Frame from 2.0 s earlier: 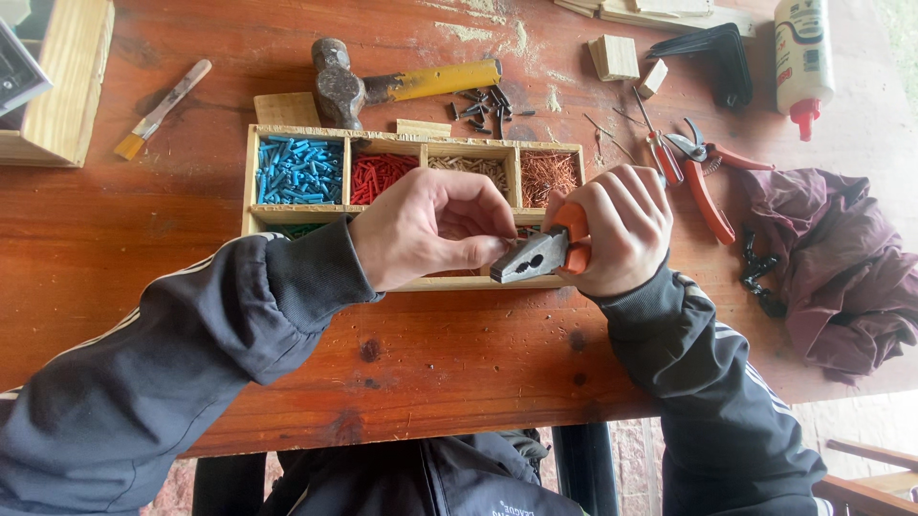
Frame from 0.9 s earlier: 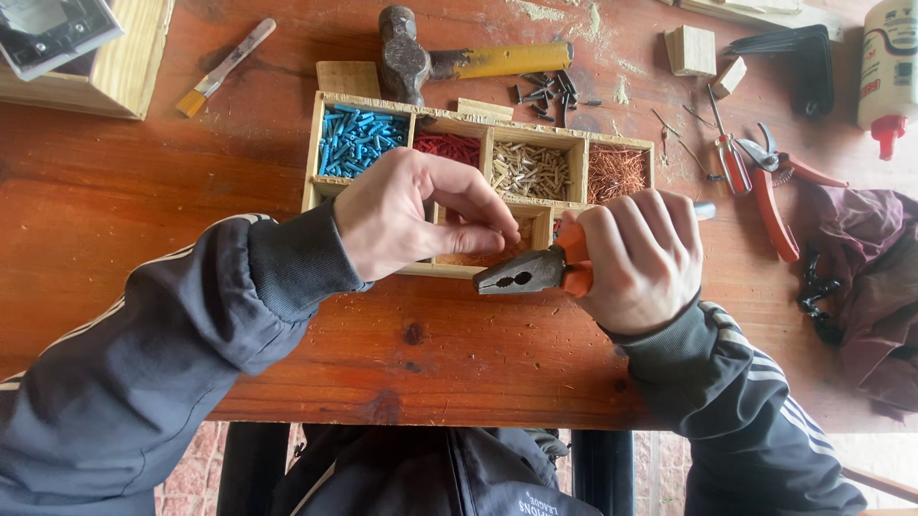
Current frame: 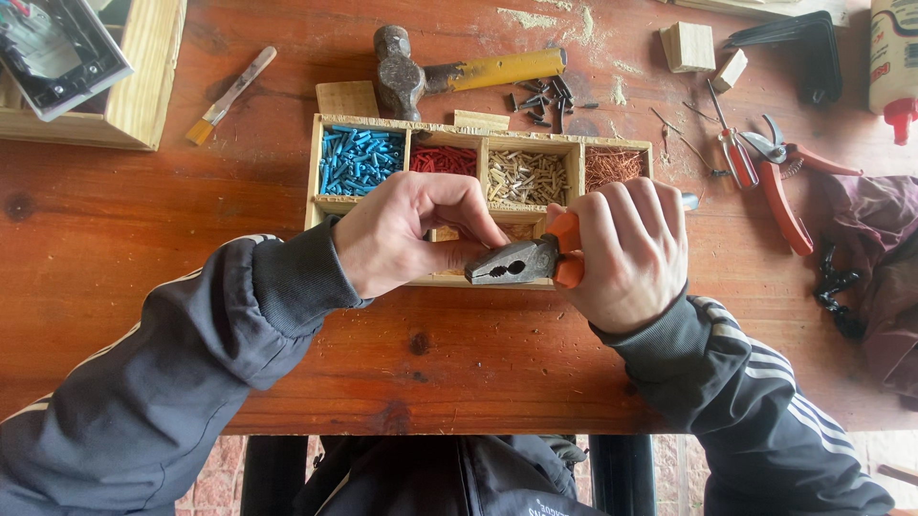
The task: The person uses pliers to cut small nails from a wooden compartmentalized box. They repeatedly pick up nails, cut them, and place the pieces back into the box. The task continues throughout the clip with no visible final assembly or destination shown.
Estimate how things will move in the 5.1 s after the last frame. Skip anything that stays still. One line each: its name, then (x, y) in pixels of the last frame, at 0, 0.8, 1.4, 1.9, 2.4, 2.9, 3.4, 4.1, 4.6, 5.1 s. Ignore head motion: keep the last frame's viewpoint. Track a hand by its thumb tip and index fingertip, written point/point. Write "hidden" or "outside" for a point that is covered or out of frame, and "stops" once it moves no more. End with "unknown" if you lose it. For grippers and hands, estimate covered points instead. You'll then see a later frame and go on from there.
orange-handled combination pliers: (559, 255) (552, 254) (553, 253) (555, 253) (582, 236) (557, 251) (553, 258) (632, 204) (615, 162) (618, 159)
small brass and copper nail-like piece: hidden hidden hidden hidden (494, 246) hidden hidden (503, 221) (504, 224) (507, 229)
left hand: (495, 262)/(501, 242) (496, 262)/(496, 237) (497, 264)/(495, 237) (497, 262)/(494, 238) (492, 254)/(493, 240) (498, 251)/(507, 233) (497, 271)/(502, 248) (496, 229)/(501, 224) (494, 228)/(501, 221) (496, 232)/(501, 230)
right hand: (545, 236)/(575, 234) (548, 251)/(567, 228) (553, 252)/(570, 229) (556, 238)/(573, 229) (589, 217)/(600, 211) (562, 231)/(574, 220) (548, 242)/(569, 231) (631, 209)/(645, 182) (663, 168)/(648, 135) (684, 141)/(638, 119)

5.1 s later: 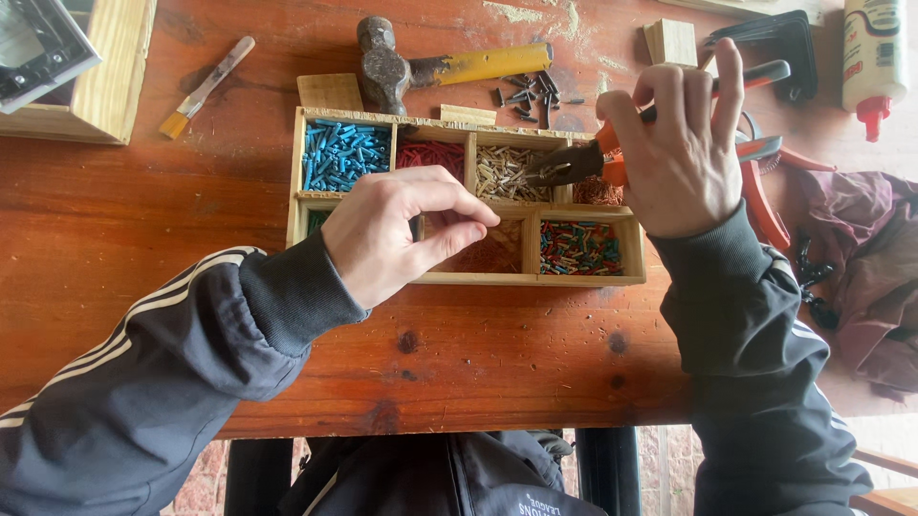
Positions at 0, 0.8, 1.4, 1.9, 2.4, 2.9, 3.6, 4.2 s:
orange-handled combination pliers: (604, 156) (606, 151) (640, 145) (658, 140) (664, 142) (719, 105) (718, 89) (681, 137)
right hand: (667, 138)/(623, 116) (645, 119)/(615, 123) (665, 148)/(636, 133) (647, 151)/(654, 131) (646, 154)/(659, 134) (698, 149)/(689, 133) (699, 128)/(696, 101) (687, 150)/(695, 119)

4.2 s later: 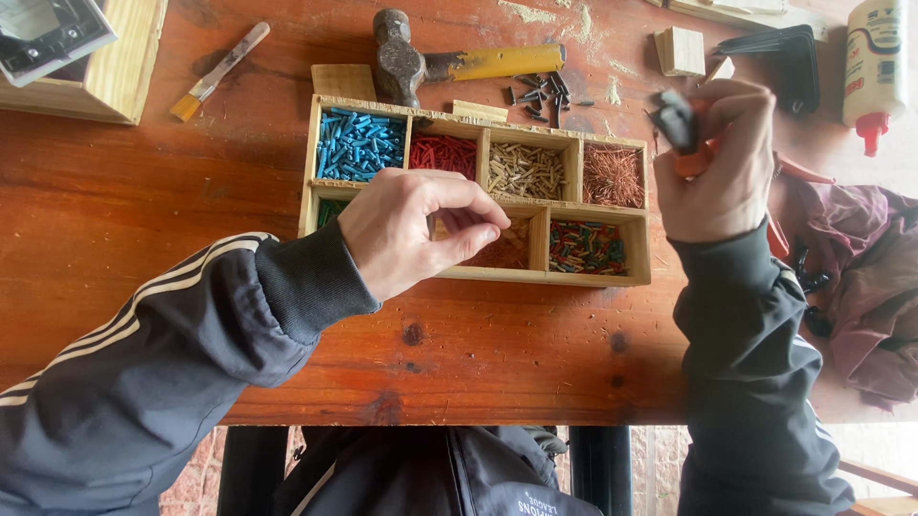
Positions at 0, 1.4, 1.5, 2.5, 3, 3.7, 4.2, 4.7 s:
orange-handled combination pliers: (693, 143) (748, 121) (746, 122) (705, 157) (599, 222) (556, 226) (554, 228) (549, 230)
right hand: (698, 157)/(708, 127) (715, 108)/(715, 112) (712, 109)/(716, 112) (719, 169)/(724, 138) (614, 215)/(627, 178) (551, 208)/(585, 185) (549, 209)/(580, 192) (541, 208)/(574, 187)

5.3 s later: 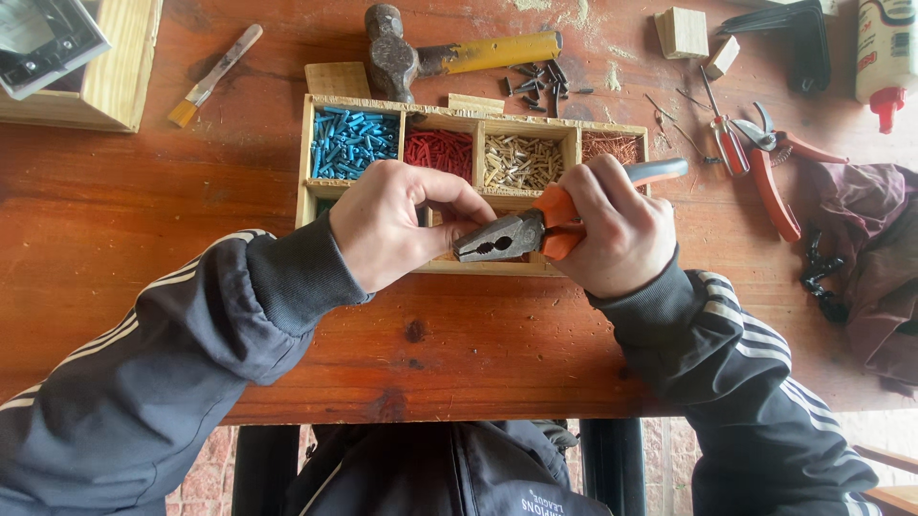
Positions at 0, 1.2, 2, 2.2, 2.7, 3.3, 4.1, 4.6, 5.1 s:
orange-handled combination pliers: (544, 228) (547, 241) (549, 237) (547, 237) (548, 236) (546, 243) (591, 223) (568, 224) (574, 213)
small brass and copper nail-like piece: hidden hidden hidden hidden hidden hidden (498, 243) (496, 229) (490, 215)
left hand: (479, 231)/(494, 229) (496, 265)/(500, 253) (491, 255)/(499, 246) (496, 254)/(505, 241) (493, 256)/(497, 248) (495, 264)/(503, 254) (497, 245)/(500, 242) (489, 232)/(494, 229) (480, 218)/(491, 220)
right hand: (547, 219)/(558, 197) (555, 191)/(568, 216) (547, 188)/(569, 206) (547, 189)/(569, 207) (556, 185)/(573, 204) (548, 188)/(566, 210) (580, 175)/(603, 208) (569, 185)/(577, 198) (569, 195)/(595, 159)

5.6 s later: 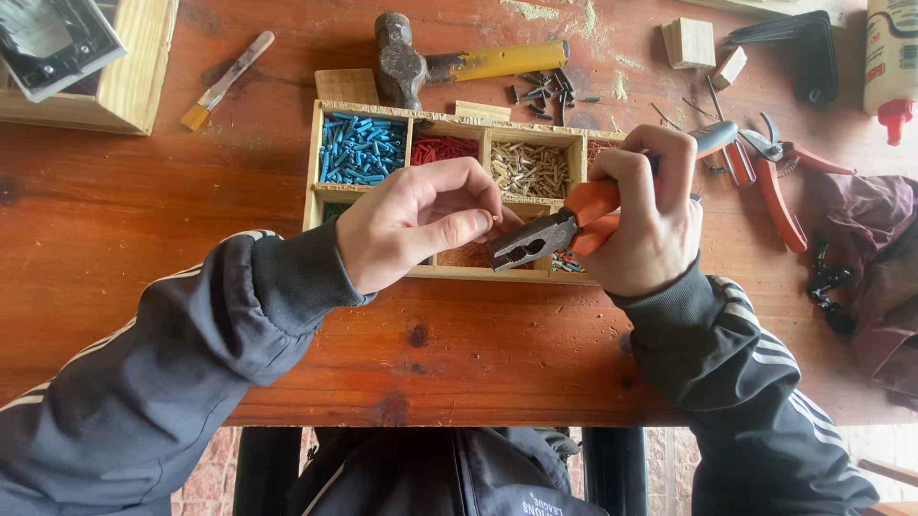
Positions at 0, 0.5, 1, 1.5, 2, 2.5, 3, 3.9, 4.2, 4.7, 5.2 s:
orange-handled combination pliers: (577, 221) (555, 230) (555, 235) (559, 239) (618, 206) (571, 234) (557, 238) (561, 234) (562, 234) (577, 225) (588, 223)
small brass and copper nail-like piece: (496, 218) hidden hidden hidden (506, 241) (508, 242) hidden hidden hidden (491, 245) (499, 244)
left hand: (485, 223)/(494, 223) (496, 248)/(504, 240) (499, 254)/(509, 246) (503, 259)/(505, 249) (496, 245)/(505, 249) (496, 249)/(512, 243) (497, 254)/(511, 244) (495, 246)/(510, 241) (501, 252)/(508, 242) (489, 253)/(497, 240) (484, 251)/(495, 241)
right hand: (572, 218)/(598, 170) (546, 226)/(569, 179) (568, 206)/(560, 192) (552, 190)/(564, 199) (617, 180)/(615, 176) (563, 210)/(572, 185) (564, 206)/(562, 201) (559, 210)/(565, 199) (566, 198)/(567, 198) (596, 209)/(577, 198) (602, 199)/(592, 195)

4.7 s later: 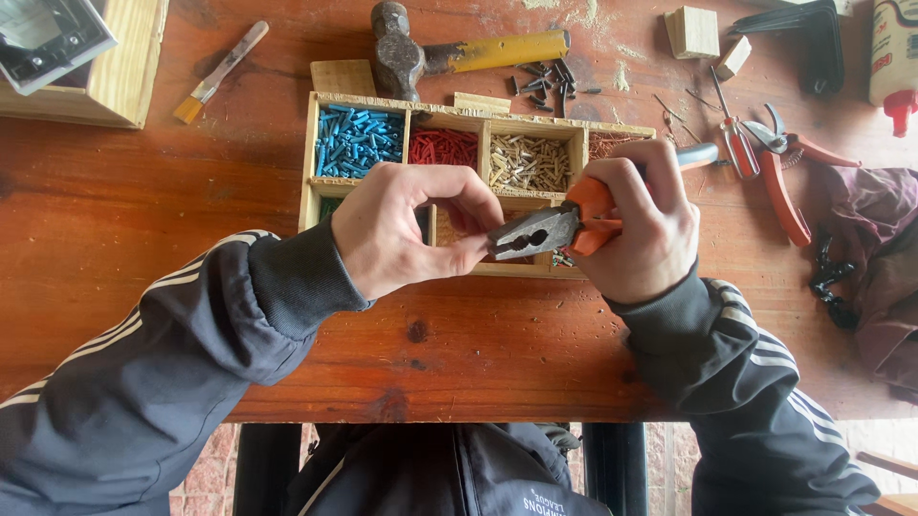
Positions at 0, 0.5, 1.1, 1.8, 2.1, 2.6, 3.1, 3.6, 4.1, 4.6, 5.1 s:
orange-handled combination pliers: (578, 219) (590, 217) (587, 222) (601, 224) (569, 231) (558, 232) (558, 234) (557, 236) (602, 223) (570, 233) (555, 235)
small brass and copper nail-like piece: (491, 241) (498, 240) (500, 253) (501, 229) (481, 260) hidden hidden hidden (509, 245) hidden hidden
left hand: (489, 249)/(496, 235) (483, 246)/(494, 236) (494, 268)/(503, 244) (499, 247)/(495, 238) (489, 259)/(494, 233) (500, 252)/(494, 231) (498, 255)/(494, 233) (491, 262)/(493, 238) (499, 245)/(494, 240) (500, 251)/(497, 235) (496, 261)/(498, 235)
right hand: (597, 203)/(578, 192) (604, 193)/(593, 189) (600, 196)/(588, 190) (603, 219)/(601, 189) (563, 207)/(571, 195) (556, 208)/(565, 199) (570, 208)/(563, 202) (564, 210)/(564, 214) (602, 200)/(592, 209) (554, 212)/(569, 193) (549, 212)/(556, 206)

